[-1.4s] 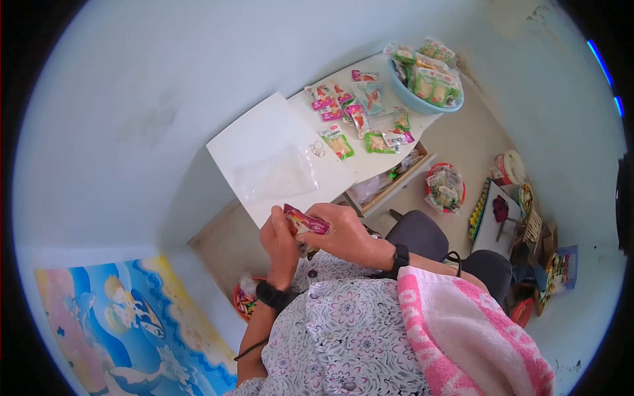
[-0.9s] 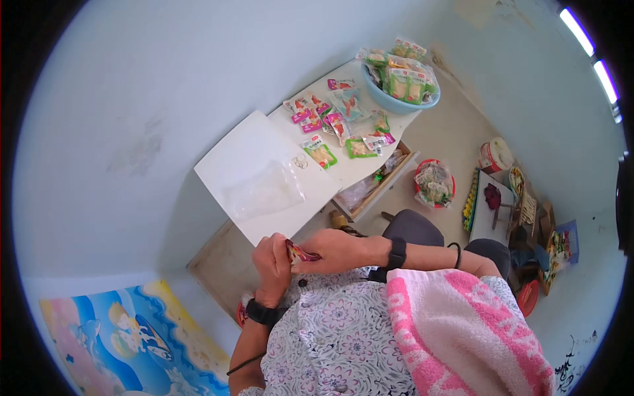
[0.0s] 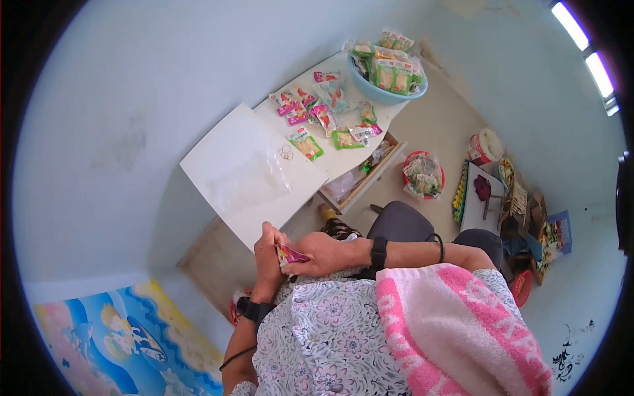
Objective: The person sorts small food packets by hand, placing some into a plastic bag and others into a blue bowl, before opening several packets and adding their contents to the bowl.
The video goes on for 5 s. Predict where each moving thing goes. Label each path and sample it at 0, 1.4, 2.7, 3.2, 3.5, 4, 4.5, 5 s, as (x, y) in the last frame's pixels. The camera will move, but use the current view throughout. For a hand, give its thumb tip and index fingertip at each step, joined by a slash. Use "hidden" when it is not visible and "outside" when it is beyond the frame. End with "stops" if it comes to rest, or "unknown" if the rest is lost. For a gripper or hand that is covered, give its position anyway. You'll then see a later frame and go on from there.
pink and white snack packet: (290, 255) (279, 225) (305, 155) (300, 147) (293, 157) (276, 172) (254, 195) (254, 195)
left hand: (263, 224)/(279, 246) (259, 224)/(254, 210) (283, 166)/(268, 168) (275, 172)/(272, 176) (279, 159)/(277, 161) (286, 168)/(283, 170) (282, 175)/(282, 179) (284, 173)/(283, 176)
right hand: (286, 272)/(298, 260) (279, 229)/(276, 224) (306, 154)/(305, 151) (306, 144)/(305, 147) (293, 157)/(298, 162) (290, 175)/(294, 178) (284, 182)/(285, 182) (371, 134)/(370, 140)

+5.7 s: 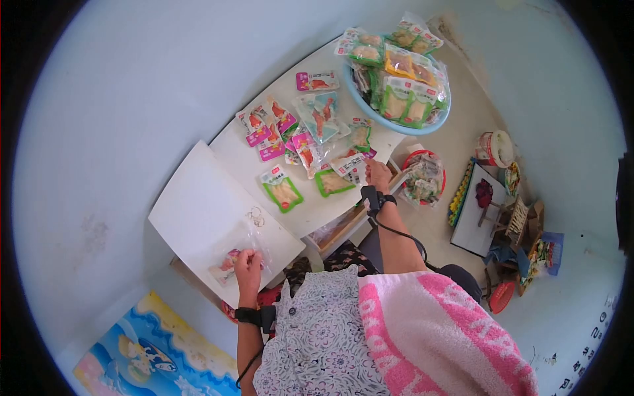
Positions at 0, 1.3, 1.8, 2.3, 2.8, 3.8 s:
pink and white snack packet: (353, 165) (250, 293) (255, 301) (290, 274) (279, 246) (239, 257)
clear plastic bag: (238, 256) (225, 280) (225, 280) (227, 282) (230, 267) (241, 268)
left hand: (258, 252)/(258, 256) (259, 315)/(260, 308) (260, 314)/(264, 305) (251, 296)/(245, 290) (267, 265)/(253, 265) (271, 290)/(266, 284)
right hand: (368, 157)/(369, 163) (256, 301)/(250, 296) (255, 312)/(251, 305) (303, 272)/(299, 267) (291, 249)/(289, 244) (251, 258)/(250, 249)

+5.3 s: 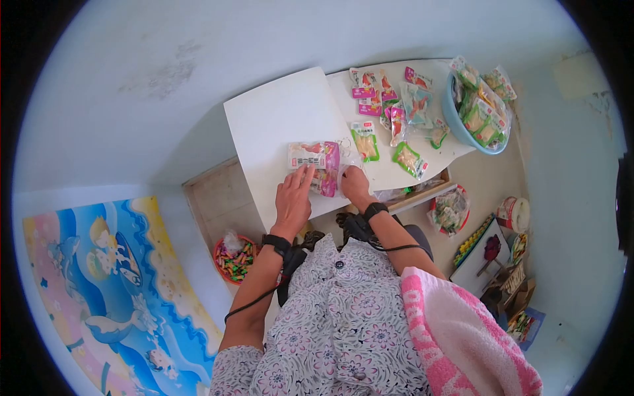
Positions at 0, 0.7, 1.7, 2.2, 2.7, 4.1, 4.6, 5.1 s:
pink and white snack packet: (363, 83) (363, 83) (362, 85) (400, 84) (379, 169) (323, 262) (304, 274) (302, 244)
left hand: (302, 196)/(311, 170) (325, 202)/(314, 167) (371, 87)/(350, 80) (408, 94)/(400, 85) (384, 185)/(384, 172) (334, 263)/(332, 246) (312, 274)/(310, 267) (287, 243)/(289, 234)
right hand: (339, 174)/(342, 177) (357, 171)/(357, 172) (418, 193)/(416, 195) (433, 152)/(432, 151) (383, 169)/(375, 169) (334, 254)/(333, 256) (312, 262)/(316, 267) (323, 253)/(315, 236)

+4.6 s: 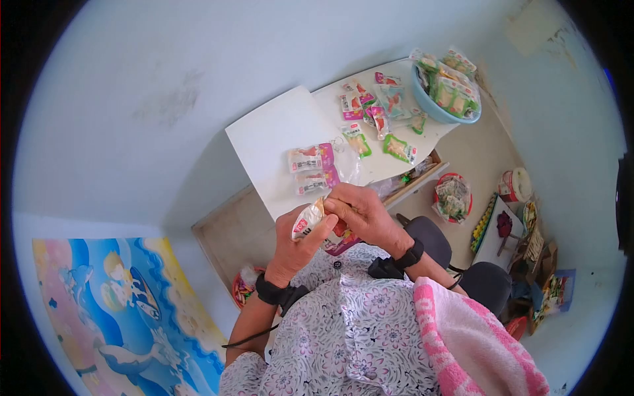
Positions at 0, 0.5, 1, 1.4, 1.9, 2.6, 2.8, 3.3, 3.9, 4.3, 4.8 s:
pink and white snack packet: (324, 226) (315, 196) (339, 220) (333, 242) (331, 234) (337, 215) (346, 195) (383, 162) (346, 155) (325, 166) (309, 173)
left hand: (331, 220)/(328, 218) (303, 192)/(304, 190) (330, 239)/(326, 228) (331, 252)/(327, 241) (323, 238)/(325, 235) (326, 225)/(325, 228) (334, 205)/(330, 205) (363, 168)/(345, 163) (356, 161)/(351, 162) (316, 155)/(304, 150) (303, 174)/(284, 171)
right hand: (329, 205)/(334, 214) (336, 192)/(327, 188) (341, 233)/(337, 223) (339, 250)/(341, 237) (338, 241)/(343, 233) (345, 219)/(341, 216) (358, 200)/(353, 197) (392, 165)/(388, 162) (357, 167)/(350, 167) (338, 173)/(331, 171) (323, 190)/(326, 191)

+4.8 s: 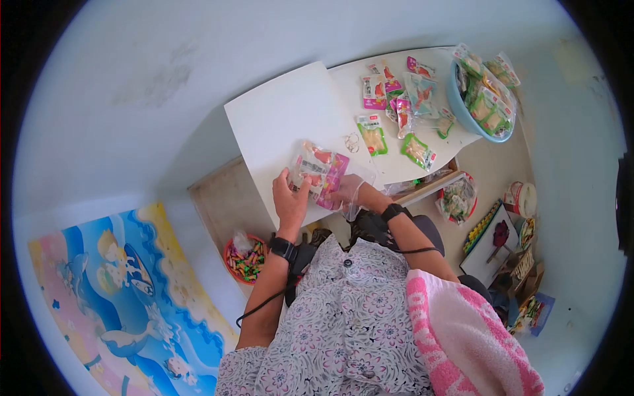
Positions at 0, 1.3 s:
clear plastic bag: (329, 176) (343, 189)
left hand: (308, 179)/(287, 170) (381, 93)/(358, 79)
right hand: (329, 200)/(331, 198) (415, 204)/(414, 206)

